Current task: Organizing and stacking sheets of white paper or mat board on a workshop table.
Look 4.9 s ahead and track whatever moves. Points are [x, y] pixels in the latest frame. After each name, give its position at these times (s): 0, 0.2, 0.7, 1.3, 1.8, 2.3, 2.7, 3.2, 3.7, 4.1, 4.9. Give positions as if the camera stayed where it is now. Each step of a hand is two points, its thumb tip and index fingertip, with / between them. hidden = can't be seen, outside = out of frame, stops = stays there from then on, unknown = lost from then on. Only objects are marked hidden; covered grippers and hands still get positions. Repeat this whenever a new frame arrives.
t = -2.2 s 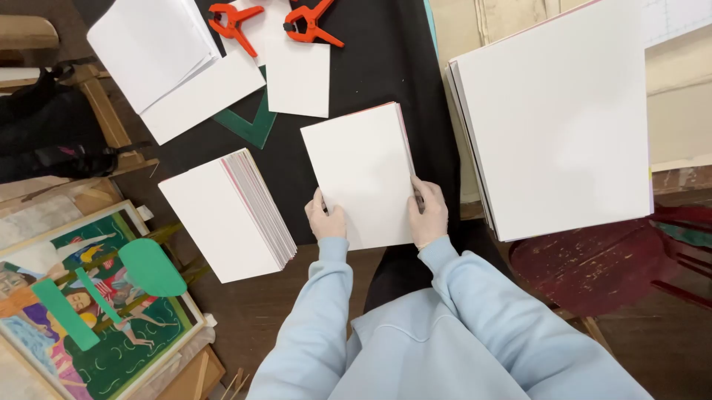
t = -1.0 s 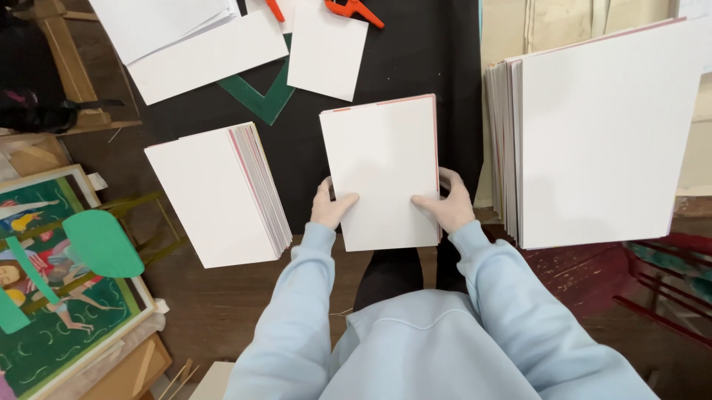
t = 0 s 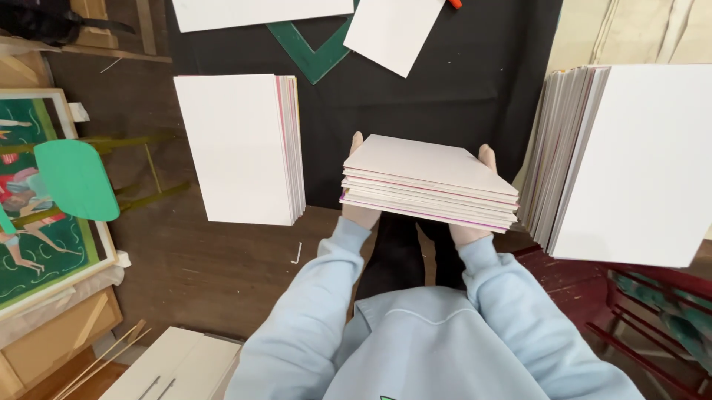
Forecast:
thick stack of white mat boards: [428, 183] [429, 183] [415, 180] [457, 148] [265, 165] [265, 148] [263, 147] [264, 147] [263, 144] [240, 138] [240, 138]
thin bundle of white mat boards: [640, 164] [640, 164] [640, 164] [640, 164] [640, 164] [640, 164] [640, 164] [640, 164] [640, 164] [640, 164] [661, 158]
left hand: [361, 152]/[380, 138] [377, 158]/[376, 137] [362, 146]/[379, 136] [387, 176]/[366, 134] [234, 195]/[218, 170] [236, 174]/[225, 152] [235, 172]/[225, 151] [237, 172]/[223, 149] [239, 154]/[232, 133] [192, 131]/[163, 104] [613, 193]/[599, 158]
right hand: [467, 175]/[479, 150] [467, 173]/[481, 147] [477, 163]/[456, 157] [466, 194]/[486, 174] [292, 192]/[315, 154] [288, 172]/[317, 139] [287, 169]/[316, 136] [287, 170]/[317, 138] [279, 156]/[325, 125] [356, 170]/[383, 136] outside

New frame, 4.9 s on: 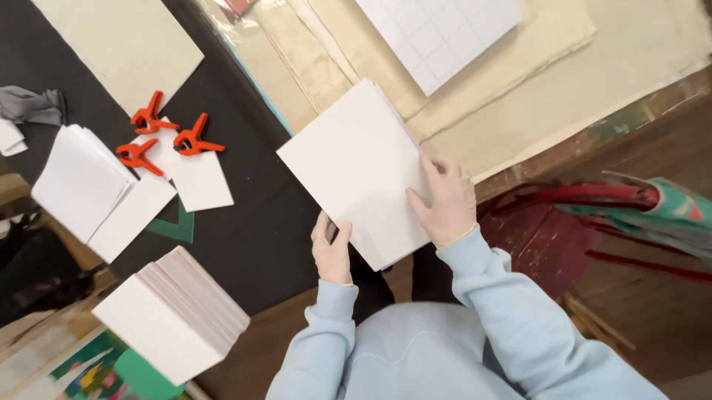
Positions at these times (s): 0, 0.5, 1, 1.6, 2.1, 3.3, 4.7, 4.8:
thin bundle of white mat boards: [362, 176] [375, 156] [370, 156] [369, 163] [350, 176] [271, 243] [274, 243] [265, 244]
left hand: [347, 222]/[330, 202] [353, 214]/[331, 200] [355, 212]/[334, 197] [353, 215]/[332, 202] [336, 224]/[317, 210] [260, 278]/[240, 267] [248, 220]/[232, 200] [246, 222]/[231, 200]
right hand: [407, 192]/[423, 152] [413, 182]/[426, 148] [411, 179]/[424, 142] [417, 175]/[428, 142] [416, 193]/[410, 161] [309, 262]/[299, 233] [304, 321]/[299, 303] [306, 322]/[309, 315]

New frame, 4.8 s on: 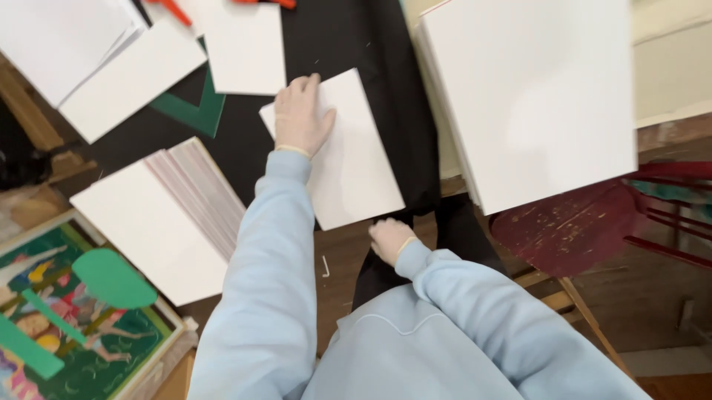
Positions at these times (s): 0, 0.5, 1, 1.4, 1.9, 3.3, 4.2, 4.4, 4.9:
thin bundle of white mat boards: [532, 94] [593, 55] [612, 40] [612, 36] [594, 51] [330, 156] [337, 155] stops
thin bundle of white boards with red edge: hidden hidden hidden hidden hidden [544, 72] [518, 80] stops
left hand: [332, 111]/[319, 77] [472, 125]/[447, 107] [480, 123]/[448, 105] [500, 120]/[466, 98] [498, 122]/[459, 105] [310, 181]/[289, 169] [486, 144]/[452, 117] [500, 132]/[462, 105] [512, 129]/[473, 103]
right hand: [375, 245]/[377, 238] [605, 94]/[662, 42] [617, 85]/[671, 22] [619, 82]/[678, 13] [628, 73]/[687, 7] [372, 168]/[381, 132] [614, 101]/[682, 46] [610, 96]/[667, 37] [616, 100]/[671, 37]

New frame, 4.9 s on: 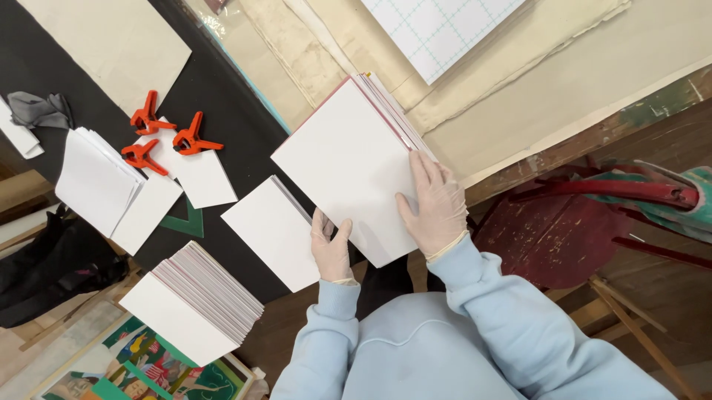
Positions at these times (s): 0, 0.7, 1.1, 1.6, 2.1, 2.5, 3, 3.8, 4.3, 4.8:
thin bundle of white boards with red edge: [360, 173] [350, 178] [283, 232] [279, 243] [274, 239] [278, 238] [278, 238] [278, 238] hidden hidden
thin bundle of white mat boards: hidden hidden [372, 173] [372, 173] [372, 173] [372, 173] [366, 178] [365, 179] [293, 229] [266, 254]
left hand: [350, 220]/[327, 200] [342, 224]/[319, 208] [282, 263]/[263, 252] [263, 268]/[246, 259] [259, 265]/[240, 257] [338, 239]/[322, 221] [349, 227]/[328, 213] [351, 223]/[328, 211] [291, 266]/[269, 254] [261, 282]/[243, 271]
right hand: [400, 196]/[416, 150] [404, 198]/[403, 164] [318, 261]/[304, 236] [294, 259]/[289, 240] [297, 259]/[292, 241] [389, 213]/[406, 179] [408, 200]/[420, 164] [412, 197]/[419, 163] [340, 248]/[330, 218] [296, 267]/[290, 248]

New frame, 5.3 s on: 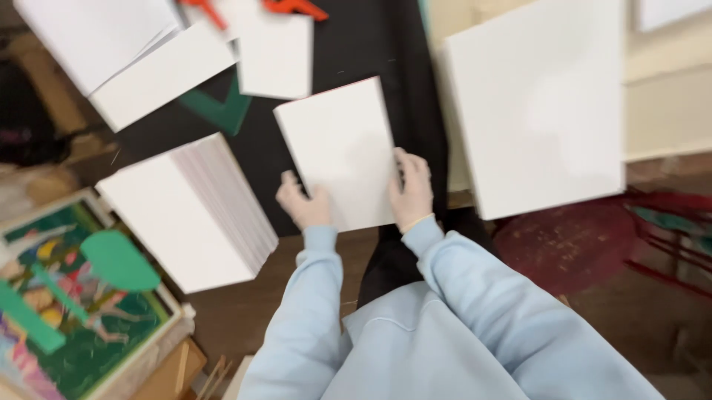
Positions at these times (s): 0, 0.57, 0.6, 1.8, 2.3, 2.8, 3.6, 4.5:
thin bundle of white mat boards: [342, 154] [363, 152] [363, 152] [363, 152] [363, 152] hidden hidden hidden
bundle of white mat boards: [537, 109] [513, 98] [510, 98] [501, 105] [341, 186] [360, 161] [365, 163] [382, 186]
left hand: [319, 186]/[293, 171] [495, 156]/[469, 133] [496, 155]/[470, 132] [485, 155]/[455, 136] [327, 218]/[305, 203] [323, 201]/[297, 183] [328, 195]/[302, 185] [314, 206]/[286, 192]
right hand: [395, 179]/[398, 154] [610, 125]/[657, 85] [613, 123]/[659, 82] [654, 126]/[687, 84] [409, 201]/[405, 174] [397, 189]/[401, 163] [373, 196]/[399, 164] [401, 182]/[395, 159]

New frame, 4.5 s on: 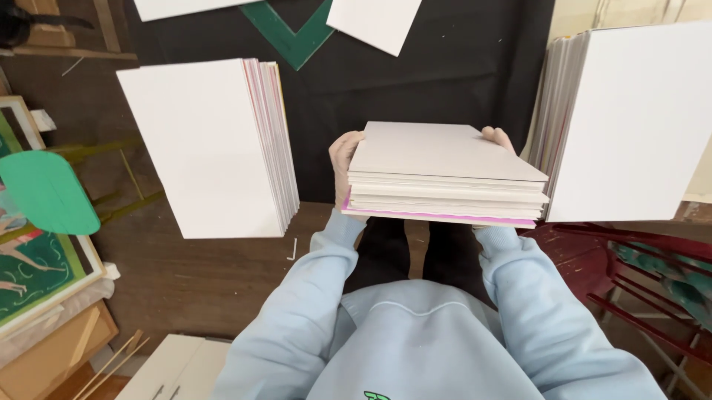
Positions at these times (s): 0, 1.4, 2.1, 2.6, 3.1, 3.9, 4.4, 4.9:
bundle of white mat boards: [443, 161] [429, 165] [435, 161] [432, 157] [452, 155] [243, 188] [214, 172] [222, 169]
left hand: [390, 160]/[364, 135] [392, 165]/[378, 154] [394, 169]/[364, 141] [364, 158]/[380, 132] [380, 164]/[360, 136] [203, 216]/[182, 186] [181, 190]/[171, 168] [189, 186]/[175, 165]
right hand: [498, 157]/[492, 133] [494, 235]/[559, 186] [496, 255]/[566, 179] [482, 157]/[483, 131] [503, 140]/[494, 129] [286, 224]/[303, 187] [251, 204]/[283, 169] [254, 197]/[287, 163]

